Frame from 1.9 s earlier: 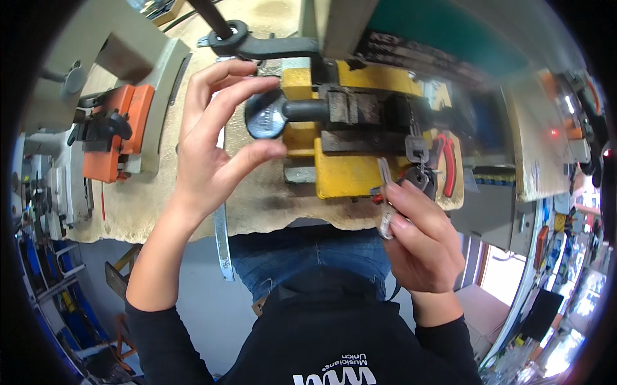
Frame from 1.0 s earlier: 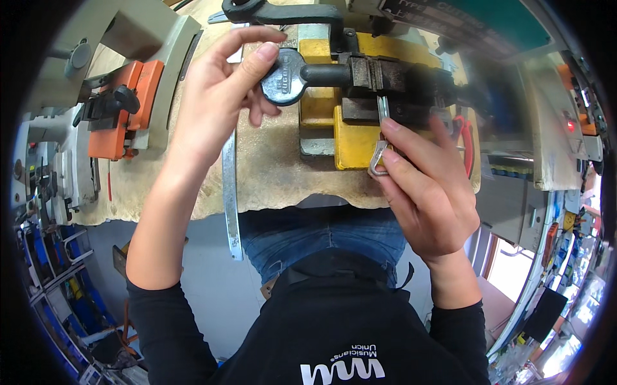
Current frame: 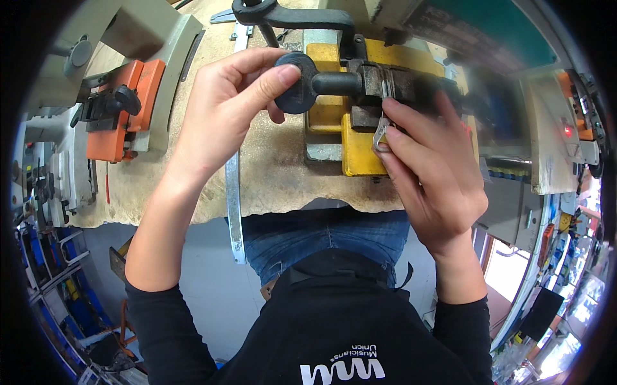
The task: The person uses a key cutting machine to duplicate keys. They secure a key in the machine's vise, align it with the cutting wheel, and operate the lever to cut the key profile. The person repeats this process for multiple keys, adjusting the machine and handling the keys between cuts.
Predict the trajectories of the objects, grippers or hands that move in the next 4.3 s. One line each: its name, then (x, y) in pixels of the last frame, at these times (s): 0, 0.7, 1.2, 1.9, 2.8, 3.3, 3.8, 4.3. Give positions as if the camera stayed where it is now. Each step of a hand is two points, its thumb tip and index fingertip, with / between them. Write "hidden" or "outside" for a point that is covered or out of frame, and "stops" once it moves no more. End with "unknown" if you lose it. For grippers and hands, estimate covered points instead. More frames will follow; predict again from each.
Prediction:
silver key blank: (386, 117) (391, 104) (389, 121) (392, 110) (390, 109) stops
left hand: (298, 70)/(299, 62) (296, 59)/(297, 96) (304, 73)/(305, 72) (301, 71)/(299, 81) (299, 69)/(288, 105) (315, 91)/(298, 88) (297, 92)/(313, 73) (310, 95)/(301, 69)
right hand: (385, 151)/(388, 133) (384, 139)/(404, 80) (385, 157)/(399, 119) (389, 143)/(414, 91) (383, 144)/(411, 108) (385, 141)/(408, 113) stops

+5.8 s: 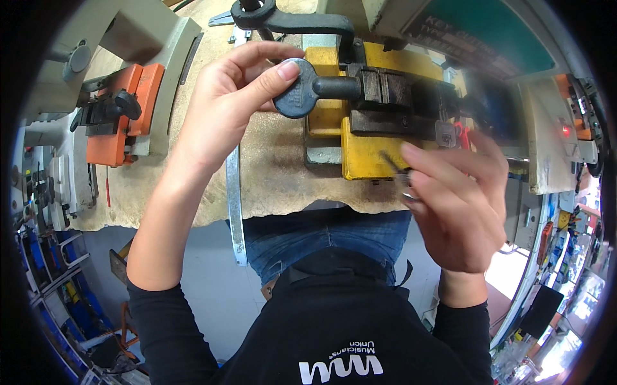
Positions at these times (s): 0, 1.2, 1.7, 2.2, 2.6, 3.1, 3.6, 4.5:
silver key blank: (401, 175) (392, 132) (387, 115) (388, 113) (389, 114) (388, 114) (386, 115) (383, 115)
left hand: (293, 69)/(303, 58) (325, 68)/(328, 48) (315, 98)/(311, 53) (304, 102)/(302, 61) (300, 73)/(290, 88) (293, 103)/(283, 47) (294, 55)/(307, 65) (315, 100)/(320, 47)
right hand: (404, 189)/(416, 172) (398, 158)/(402, 149) (396, 142)/(402, 115) (386, 149)/(409, 104) (389, 144)/(411, 104) (388, 147)/(409, 107) (388, 142)/(400, 116) (391, 147)/(397, 132)

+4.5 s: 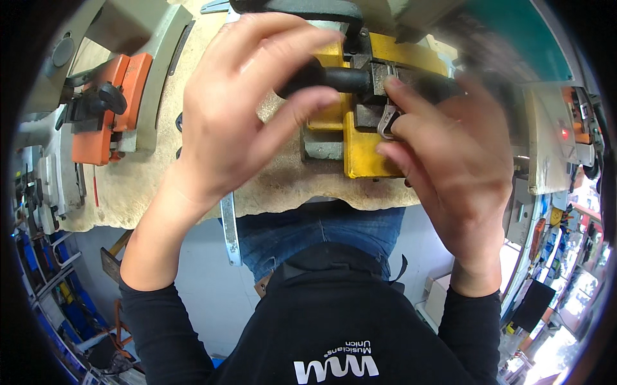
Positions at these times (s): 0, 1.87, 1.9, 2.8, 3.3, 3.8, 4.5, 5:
silver key blank: (389, 111) (380, 96) (381, 96) (384, 83) (377, 84) (377, 82) (380, 83) (384, 82)
yellow sliding vise carriage: (378, 119) (397, 120) (398, 120) (406, 122) (393, 122) (391, 121) (396, 122) (403, 122)
left hand: (316, 92)/(324, 35) (358, 140)/(382, 113) (359, 139)/(384, 114) (372, 137)/(393, 114) (352, 137)/(384, 113) (356, 136)/(384, 112) (359, 135)/(387, 111) (361, 133)/(389, 111)
right hand: (396, 145)/(404, 129) (482, 119)/(481, 94) (484, 120)/(482, 94) (491, 110)/(476, 91) stops

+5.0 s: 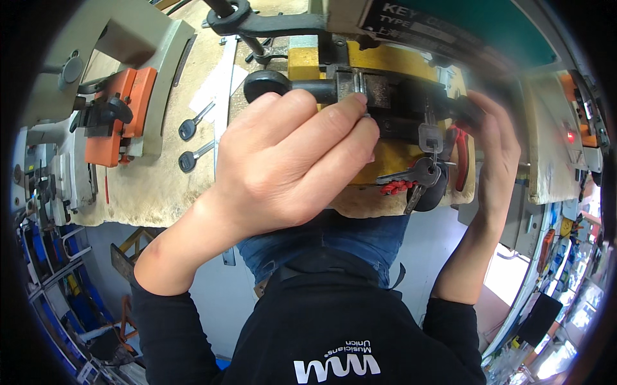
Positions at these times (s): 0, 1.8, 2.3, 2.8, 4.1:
silver key blank: (360, 90) (368, 85) hidden hidden (115, 217)
yellow sliding vise carriage: (393, 130) (380, 114) stops
left hand: (341, 142)/(362, 119) (357, 142)/(365, 119) (381, 173)/(379, 148) (202, 262)/(176, 233) (111, 232)/(105, 217)

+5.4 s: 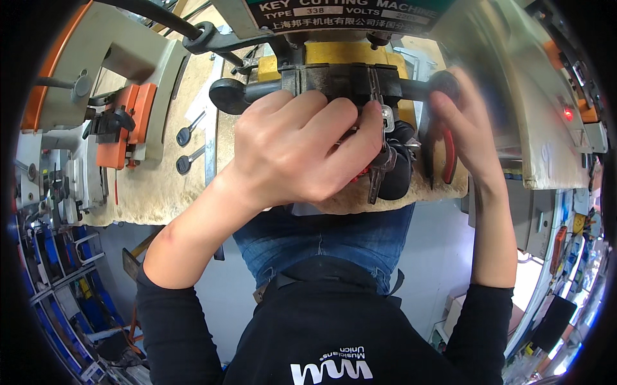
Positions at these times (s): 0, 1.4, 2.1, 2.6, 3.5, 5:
key bunch with red cord: (388, 159) (179, 228) (150, 219) (130, 245) (76, 244) (89, 240)
left hand: (345, 128)/(364, 118) (138, 220)/(149, 228) (127, 225)/(138, 231) (114, 252)/(122, 256) (69, 245)/(73, 246) (80, 241)/(85, 242)
right hand: (428, 90)/(426, 86) (139, 195)/(142, 189) (338, 205)/(340, 199) (316, 230)/(322, 224) (230, 246)/(245, 233) (243, 233)/(245, 228)

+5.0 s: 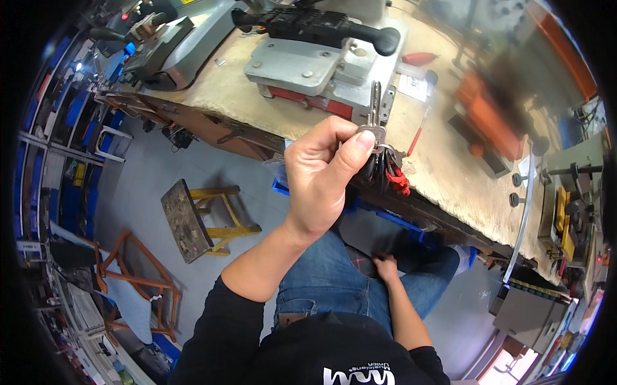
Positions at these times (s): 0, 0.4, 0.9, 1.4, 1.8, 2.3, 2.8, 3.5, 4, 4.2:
key bunch with red cord: (380, 158) (412, 160) (423, 179) (409, 187) (426, 160) (489, 185) (488, 202) (467, 237) (536, 250) (555, 265)
black stool with red stitching: (362, 262) (360, 264) (354, 260) (398, 257) (398, 257) (398, 257) (398, 257) (339, 260) (400, 278) (416, 279)
left hand: (367, 137)/(369, 151) (405, 140)/(402, 156) (409, 158)/(401, 173) (391, 166)/(385, 178) (406, 137)/(408, 145) (487, 170)/(488, 178) (486, 184)/(485, 189) (471, 217)/(454, 221) (543, 236)/(531, 243) (560, 255)/(551, 261)
right hand: (372, 257)/(373, 252) (370, 258)/(369, 253) (359, 256)/(360, 254) (435, 245)/(438, 237) (542, 141)/(546, 138) (540, 163)/(548, 154) (509, 214)/(514, 201) (338, 276)/(343, 268) (401, 299)/(400, 284) (418, 298)/(415, 283)

